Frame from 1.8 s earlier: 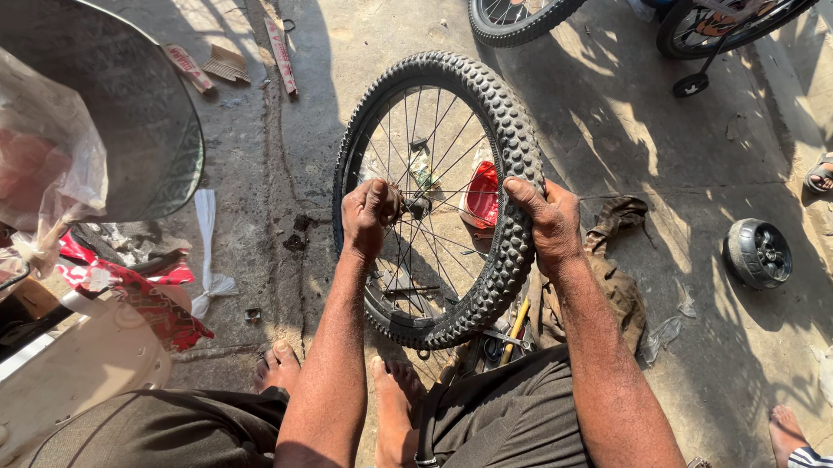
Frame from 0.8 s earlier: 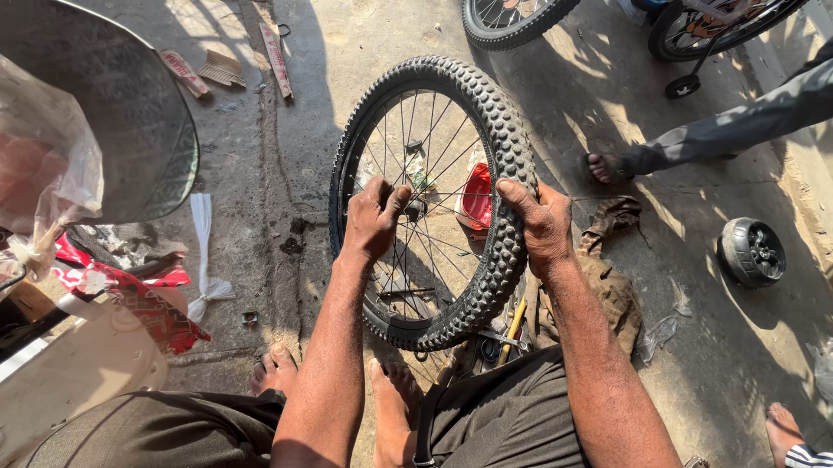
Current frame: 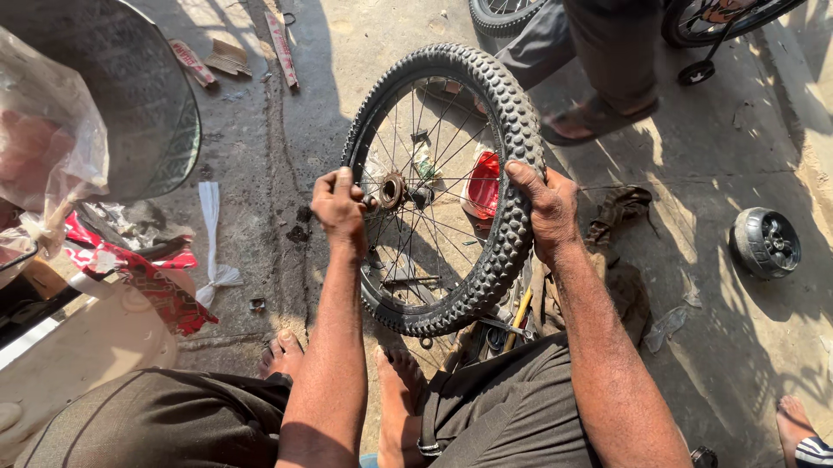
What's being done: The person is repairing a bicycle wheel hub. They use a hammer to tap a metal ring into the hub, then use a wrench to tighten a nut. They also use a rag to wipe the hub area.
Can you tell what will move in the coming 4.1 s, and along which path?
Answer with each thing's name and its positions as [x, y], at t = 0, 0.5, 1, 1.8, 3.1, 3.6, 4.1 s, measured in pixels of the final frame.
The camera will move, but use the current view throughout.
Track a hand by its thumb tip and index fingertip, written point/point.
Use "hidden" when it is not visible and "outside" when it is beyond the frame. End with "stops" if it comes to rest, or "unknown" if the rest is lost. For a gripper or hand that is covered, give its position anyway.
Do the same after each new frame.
bicycle wheel with knobby tire: [436, 192] [446, 188] [412, 179] [299, 135] [357, 251] [344, 248] [349, 231]
left hand: [340, 168]/[349, 174] [323, 181]/[350, 183] [366, 161]/[350, 140] [309, 153]/[280, 119] [353, 273]/[352, 272] [319, 256]/[317, 255] [366, 243]/[370, 246]
right hand: [516, 165]/[511, 178] [539, 162]/[531, 170] [492, 143]/[457, 170] [451, 126]/[444, 124] [455, 297]/[443, 303] [437, 302]/[432, 318] [381, 283]/[381, 268]

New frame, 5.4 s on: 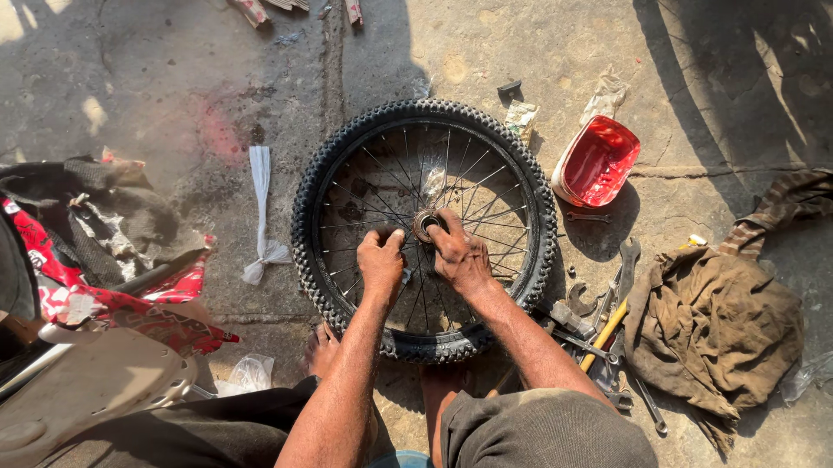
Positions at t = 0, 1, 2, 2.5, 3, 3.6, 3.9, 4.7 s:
metal bearing cup ring: hidden hidden hidden hidden [597, 365] [589, 356] [587, 346] [439, 222]
left hand: [399, 232]/[399, 233] [425, 227]/[402, 234] [533, 297]/[529, 307] [526, 317]/[517, 317] [531, 353]/[532, 337] [576, 354]/[584, 337] [576, 343]/[585, 331] [400, 224]/[399, 214]
right hand: [442, 245]/[432, 230] [436, 224]/[451, 219] [569, 362]/[572, 355] [498, 352]/[497, 353] [606, 375]/[605, 365] [607, 370]/[601, 356] [597, 362]/[596, 345] [449, 225]/[448, 222]

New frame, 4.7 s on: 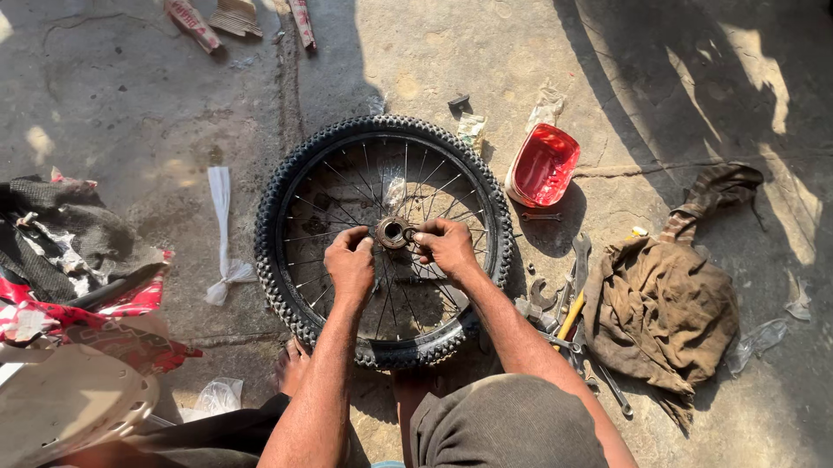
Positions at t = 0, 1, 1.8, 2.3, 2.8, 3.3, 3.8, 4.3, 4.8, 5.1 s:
hammer with wooden handle: [510, 332] [510, 332] [510, 332] [510, 332] [510, 332] [510, 332] [510, 332] [508, 325] [459, 248] [417, 238]
metal bearing cup ring: [409, 235] [382, 232] [379, 231] [377, 233] [378, 231] [384, 232] [389, 232] [386, 232] [391, 234] hidden
left hand: [370, 240]/[368, 230] [374, 237]/[365, 218] [371, 239]/[368, 218] [372, 235]/[367, 218] [372, 235]/[369, 219] [376, 243]/[382, 219] stops
right hand: [419, 237]/[418, 234] [393, 236]/[393, 230] [392, 240]/[388, 233] [394, 240]/[385, 231] [388, 240]/[386, 233] [410, 246]/[401, 227] [517, 323]/[536, 311] [492, 338]/[510, 323] [452, 267]/[467, 234] [418, 260]/[425, 226]

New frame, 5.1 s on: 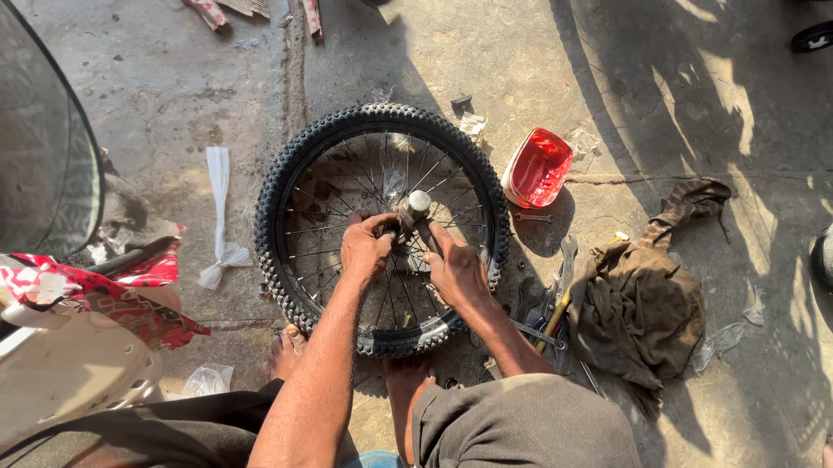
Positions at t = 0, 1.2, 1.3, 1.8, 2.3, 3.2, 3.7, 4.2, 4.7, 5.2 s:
hammer with wooden handle: [427, 234] [426, 239] [427, 240] [423, 242] [424, 245] [426, 240] [429, 236] [425, 236] [429, 246] [476, 267]
left hand: [393, 235]/[394, 215] [394, 236]/[395, 217] [394, 237]/[393, 216] [392, 235]/[392, 214] [395, 235]/[392, 213] [397, 237]/[395, 220] [397, 237]/[393, 220] [398, 240]/[392, 224] [401, 238]/[395, 222] [400, 256]/[379, 217]
right hand: [427, 256]/[436, 223] [427, 261]/[433, 231] [426, 261]/[433, 231] [430, 265]/[433, 233] [434, 266]/[432, 234] [432, 255]/[437, 228] [433, 257]/[436, 230] [434, 257]/[434, 230] [432, 257]/[435, 228] [465, 273]/[483, 248]

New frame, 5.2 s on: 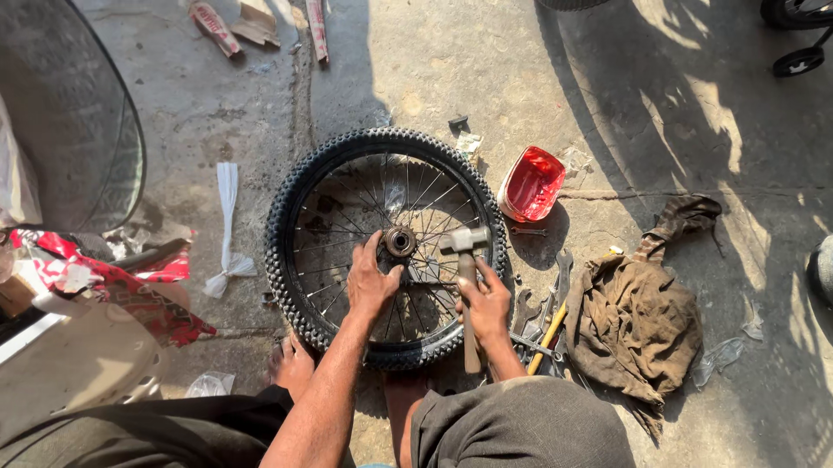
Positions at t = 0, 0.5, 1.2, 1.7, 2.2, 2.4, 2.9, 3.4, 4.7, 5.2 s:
bicycle wheel with knobby tire: [388, 248] [388, 255] [386, 256] [386, 256] [386, 256] [386, 256] [386, 256] [399, 243] [406, 259] [406, 259]
hammer with wooden handle: [467, 276] [468, 293] [434, 264] [419, 257] [433, 258] [476, 295] [538, 354] [545, 364] stops
metal bearing cup ring: [401, 241] [401, 241] [397, 247] [395, 249] [393, 252] [407, 261] stops
left hand: [398, 272]/[377, 235] [402, 272]/[368, 262] [399, 255]/[395, 243] [398, 257]/[395, 246] [395, 266]/[391, 250] [382, 266]/[373, 238] [412, 263]/[404, 243] [436, 348]/[471, 327] [408, 265]/[403, 245] [405, 262]/[402, 238]
right hand: [460, 286]/[477, 262] [460, 303]/[477, 282] [433, 282]/[442, 257] [425, 280]/[426, 252] [435, 280]/[446, 253] [474, 304]/[488, 281] [525, 360]/[543, 348] [508, 382]/[511, 367] [509, 352]/[529, 337] [534, 380]/[554, 365]

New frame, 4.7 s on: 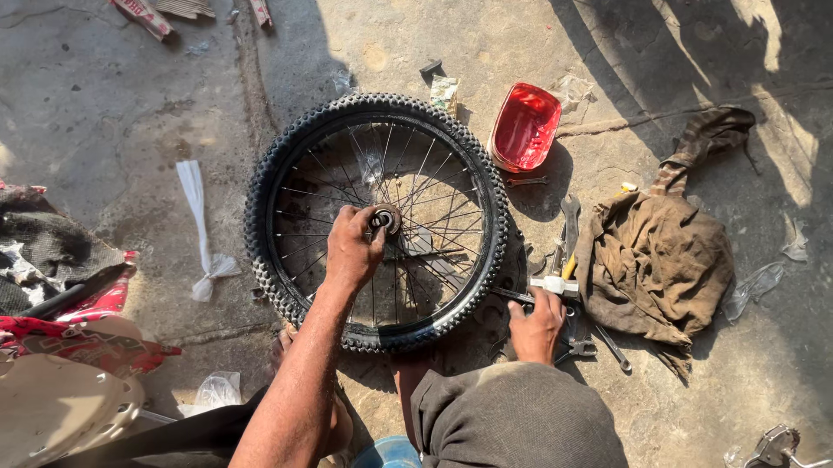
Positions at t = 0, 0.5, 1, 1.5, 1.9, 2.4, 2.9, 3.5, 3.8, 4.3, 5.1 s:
hammer with wooden handle: [548, 306] [550, 308] [443, 244] [409, 220] [408, 222] [435, 238] [461, 246] [460, 257] [460, 263] [453, 259] [441, 240]
short steel socket: [384, 218] [379, 212] [379, 216] [377, 218] [378, 211] [330, 205] [322, 259] [353, 271] [353, 271] hidden hidden
small metal nut: hidden hidden hidden hidden hidden hidden hidden [406, 282] [394, 260] [382, 232] [384, 226]
left hand: [383, 231]/[375, 210] [381, 227]/[374, 202] [383, 228]/[375, 206] [380, 227]/[375, 206] [383, 229]/[377, 209] [343, 217]/[328, 207] [334, 255]/[315, 258] [416, 279]/[406, 279] [405, 269]/[389, 257] [388, 241]/[377, 221] [394, 238]/[375, 218]
right hand: [507, 305]/[528, 287] [538, 329]/[559, 310] [445, 264]/[449, 236] [408, 238]/[418, 211] [407, 244]/[413, 212] [433, 247]/[449, 224] [444, 263]/[473, 230] [442, 275]/[470, 241] [443, 278]/[470, 247] [436, 279]/[462, 246] [424, 266]/[438, 235]

